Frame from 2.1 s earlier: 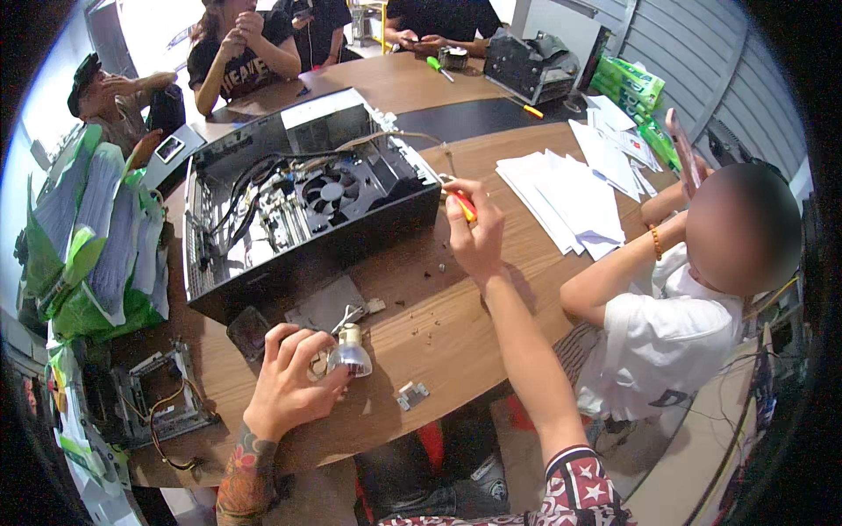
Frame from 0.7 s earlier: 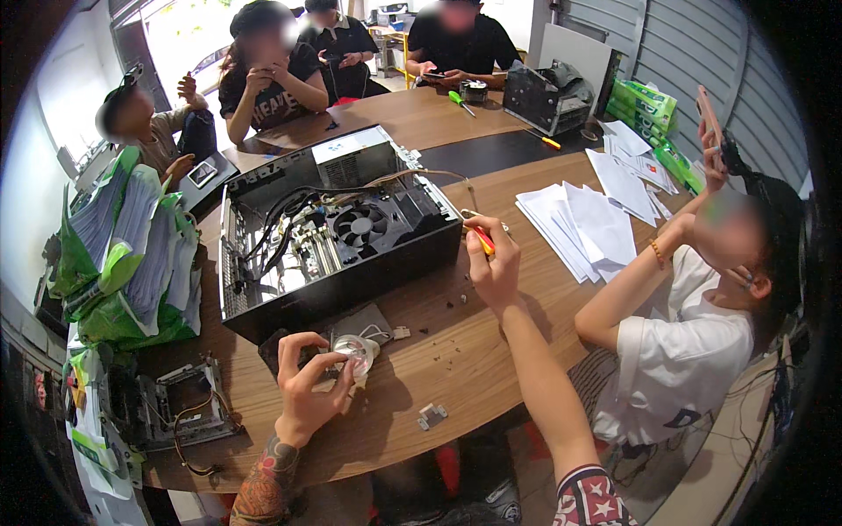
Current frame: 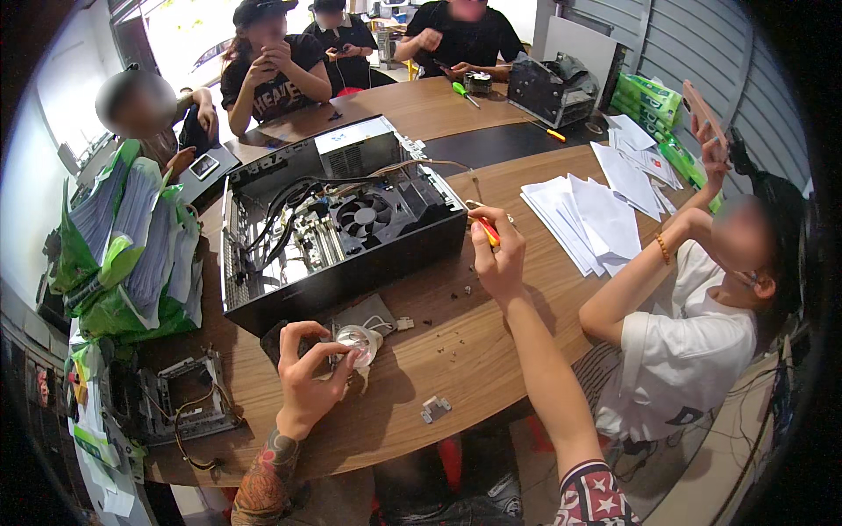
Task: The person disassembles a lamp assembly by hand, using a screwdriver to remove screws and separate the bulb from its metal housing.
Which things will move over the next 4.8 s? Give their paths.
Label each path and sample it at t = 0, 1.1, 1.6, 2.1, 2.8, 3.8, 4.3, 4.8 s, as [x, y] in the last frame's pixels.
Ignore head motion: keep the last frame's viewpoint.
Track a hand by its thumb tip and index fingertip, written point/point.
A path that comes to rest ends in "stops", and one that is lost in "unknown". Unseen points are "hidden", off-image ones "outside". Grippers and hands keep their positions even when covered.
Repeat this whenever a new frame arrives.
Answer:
yellow and red screwdriver: [487, 230] [481, 233] [491, 225] [490, 226] [488, 231] [448, 228] [379, 289] [379, 282]
glass reflector lamp bulb: [355, 346] [357, 357] [364, 348] [370, 343] [360, 337] [370, 315] [363, 320] [355, 323]
metal lamp retaining frame: hidden hidden [336, 370] [338, 365] [327, 349] [339, 338] [333, 352] [315, 328]
left hand: [350, 354]/[342, 347] [343, 363]/[349, 341] [355, 370]/[356, 333] [362, 369]/[360, 337] [354, 364]/[356, 351] [362, 343]/[337, 318] [356, 350]/[340, 338] [324, 343]/[331, 317]
right hand: [478, 223]/[475, 212] [474, 225]/[471, 215] [482, 218]/[477, 208] [481, 221]/[476, 210] [478, 223]/[475, 213] [443, 258]/[434, 242] [376, 342]/[380, 306] [380, 336]/[384, 296]

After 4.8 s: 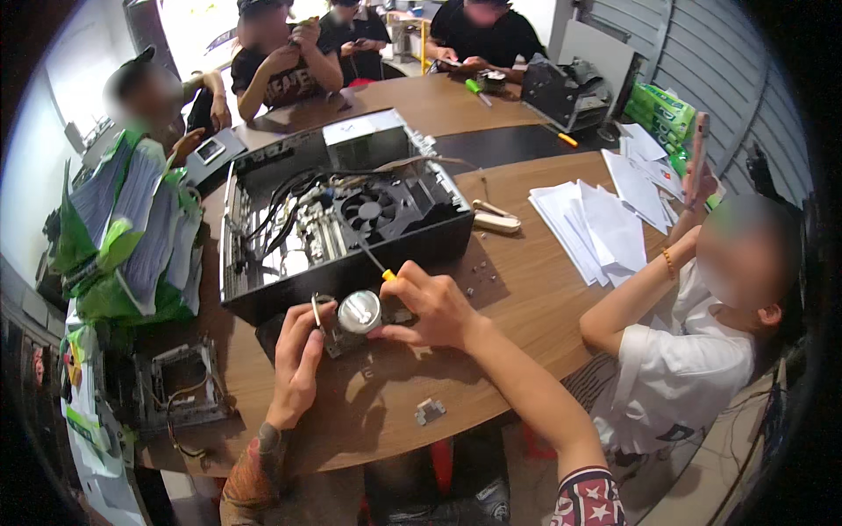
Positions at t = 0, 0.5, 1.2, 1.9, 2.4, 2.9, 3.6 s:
metal lamp retaining frame: [318, 316] [320, 301] [310, 302] [327, 305] [340, 321] [349, 320] [346, 325]
left hand: [327, 332]/[336, 305] [329, 324]/[338, 299] [323, 338]/[330, 323] [332, 338]/[330, 320] [352, 342]/[338, 310] [360, 345]/[343, 293] [367, 339]/[346, 289]
right hand: [384, 328]/[391, 288] [386, 323]/[397, 283] [376, 333]/[383, 289] [376, 333]/[385, 290] [377, 333]/[383, 291] [377, 335]/[384, 292] [370, 337]/[373, 295]

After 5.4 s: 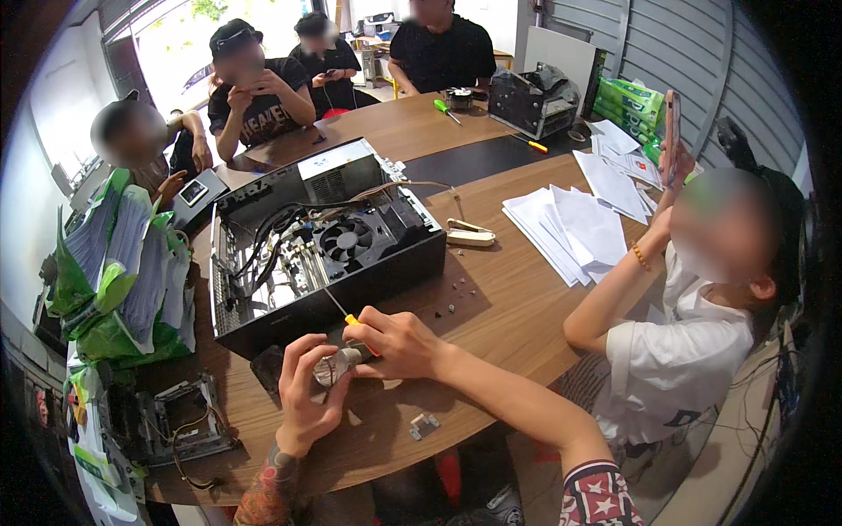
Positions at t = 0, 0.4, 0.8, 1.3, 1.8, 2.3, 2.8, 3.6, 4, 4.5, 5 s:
yellow and red screwdriver: [350, 320] [345, 323] [340, 337] [339, 338] [341, 340] [337, 346] [347, 348] [349, 348] [347, 344] [357, 334] [354, 346]
metal lamp retaining frame: [325, 370] [314, 366] [316, 362] [315, 360] [315, 360] [311, 363] [317, 367] [319, 364] [315, 359] [311, 355] [317, 362]
left hand: [345, 374]/[333, 347] [333, 377]/[313, 348] [337, 373]/[315, 337] [339, 377]/[314, 328] [337, 377]/[316, 326] [332, 375]/[315, 329] [344, 373]/[326, 342] [345, 371]/[327, 340] [343, 369]/[323, 334] [322, 370]/[312, 327] [347, 392]/[313, 316]
right hand: [356, 366]/[349, 333] [349, 370]/[336, 337] [354, 373]/[332, 353] [349, 371]/[328, 352] [354, 373]/[331, 353] [353, 372]/[329, 358] [362, 372]/[334, 360] [365, 368]/[334, 359] [364, 364]/[331, 356] [367, 358]/[336, 351] [364, 363]/[332, 360]

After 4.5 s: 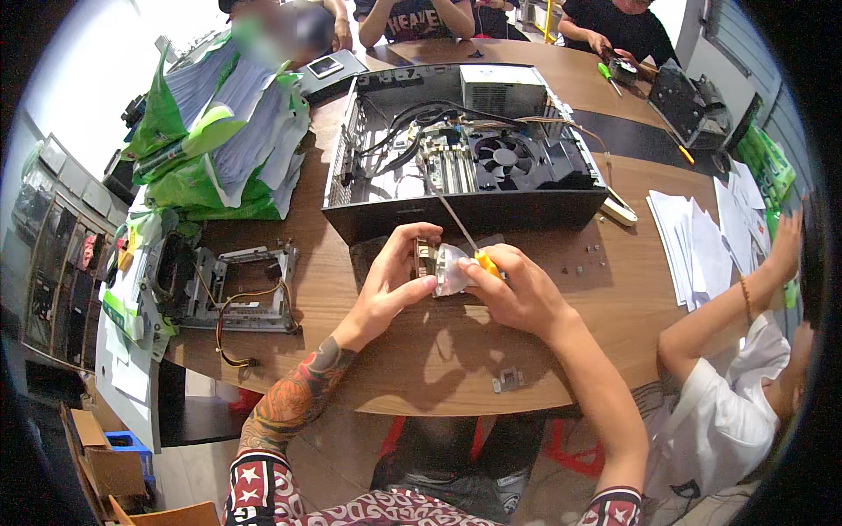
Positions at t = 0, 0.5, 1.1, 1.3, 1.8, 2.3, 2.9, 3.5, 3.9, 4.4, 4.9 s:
metal lamp retaining frame: [426, 262] [433, 272] [427, 273] [426, 275] [431, 278] [432, 278] [432, 280] [429, 282] [430, 281] [433, 278] [434, 275]
left hand: [435, 282]/[436, 233] [456, 316]/[443, 222] [450, 304]/[441, 241] [451, 306]/[442, 246] [454, 304]/[446, 247] [459, 305]/[448, 251] [461, 308]/[449, 243] [460, 307]/[437, 248] [459, 303]/[439, 248] [461, 309]/[445, 242] [444, 281]/[441, 242]

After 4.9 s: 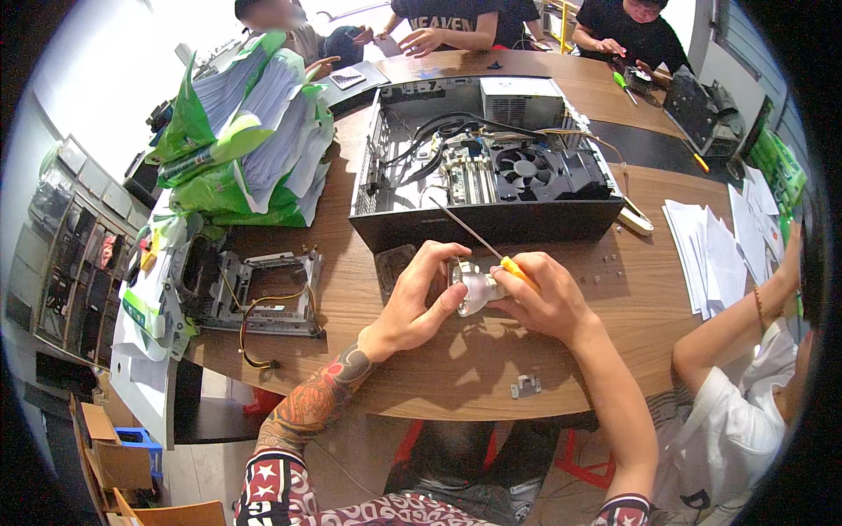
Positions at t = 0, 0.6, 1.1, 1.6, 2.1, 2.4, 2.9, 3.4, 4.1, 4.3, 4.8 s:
left hand: [466, 289]/[464, 251] [461, 295]/[463, 241] [467, 305]/[466, 243] [459, 304]/[460, 245] [478, 319]/[471, 252] [476, 313]/[470, 258] [474, 315]/[479, 281] [479, 319]/[475, 257] [476, 318]/[467, 254] [477, 313]/[462, 257] [474, 317]/[470, 249]
right hand: [493, 301]/[494, 273] [496, 297]/[498, 265] [498, 297]/[498, 267] [496, 296]/[495, 268] [498, 299]/[494, 272] [498, 298]/[495, 270] [492, 304]/[493, 273] [495, 299]/[496, 268] [495, 299]/[497, 268] [494, 298]/[497, 265] [506, 288]/[502, 272]

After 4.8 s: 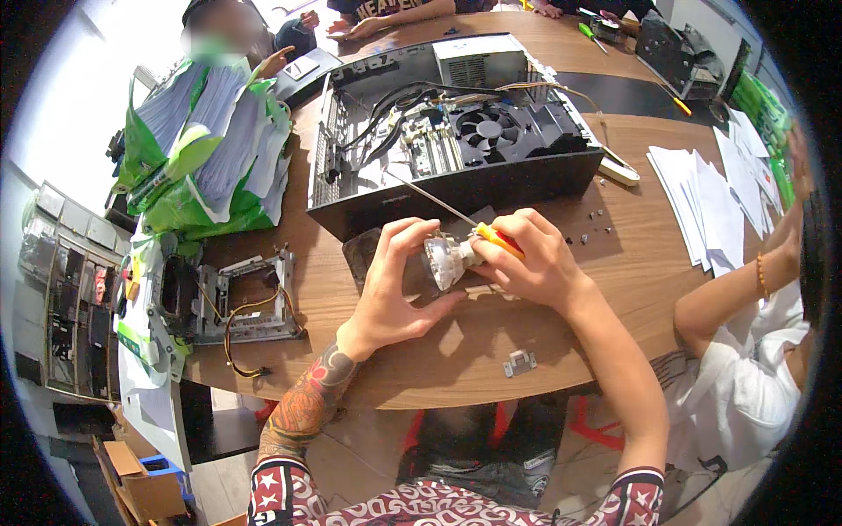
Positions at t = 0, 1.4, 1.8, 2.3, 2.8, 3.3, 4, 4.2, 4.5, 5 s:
yellow and red screwdriver: [483, 230] [481, 232] [479, 238] [482, 237] [519, 205] [554, 202] [547, 198] [560, 205] [526, 204] [523, 200]
glass reflector lamp bulb: [447, 260] [447, 263] [445, 268] [446, 264] [438, 254] [458, 274] [455, 270] [468, 268] [441, 273] [437, 270]
metal lamp retaining frame: [434, 263] [434, 265] [430, 270] [433, 266] [434, 250] [462, 271] [458, 267] [472, 265] [443, 275] [439, 271]
left hand: [455, 294]/[436, 223] [453, 292]/[440, 220] [465, 303]/[440, 234] [460, 297]/[436, 236] [454, 283]/[419, 226] [458, 304]/[458, 241] [455, 299]/[446, 245] [465, 296]/[465, 247] [437, 297]/[439, 247] [437, 295]/[434, 243]
right hand: [484, 259]/[477, 243] [476, 270]/[467, 241] [481, 267]/[476, 251] [481, 268]/[479, 251] [503, 224]/[507, 216] [533, 198]/[542, 186] [528, 197]/[534, 173] [541, 199]/[545, 179] [506, 206]/[517, 182] [504, 203]/[517, 172]

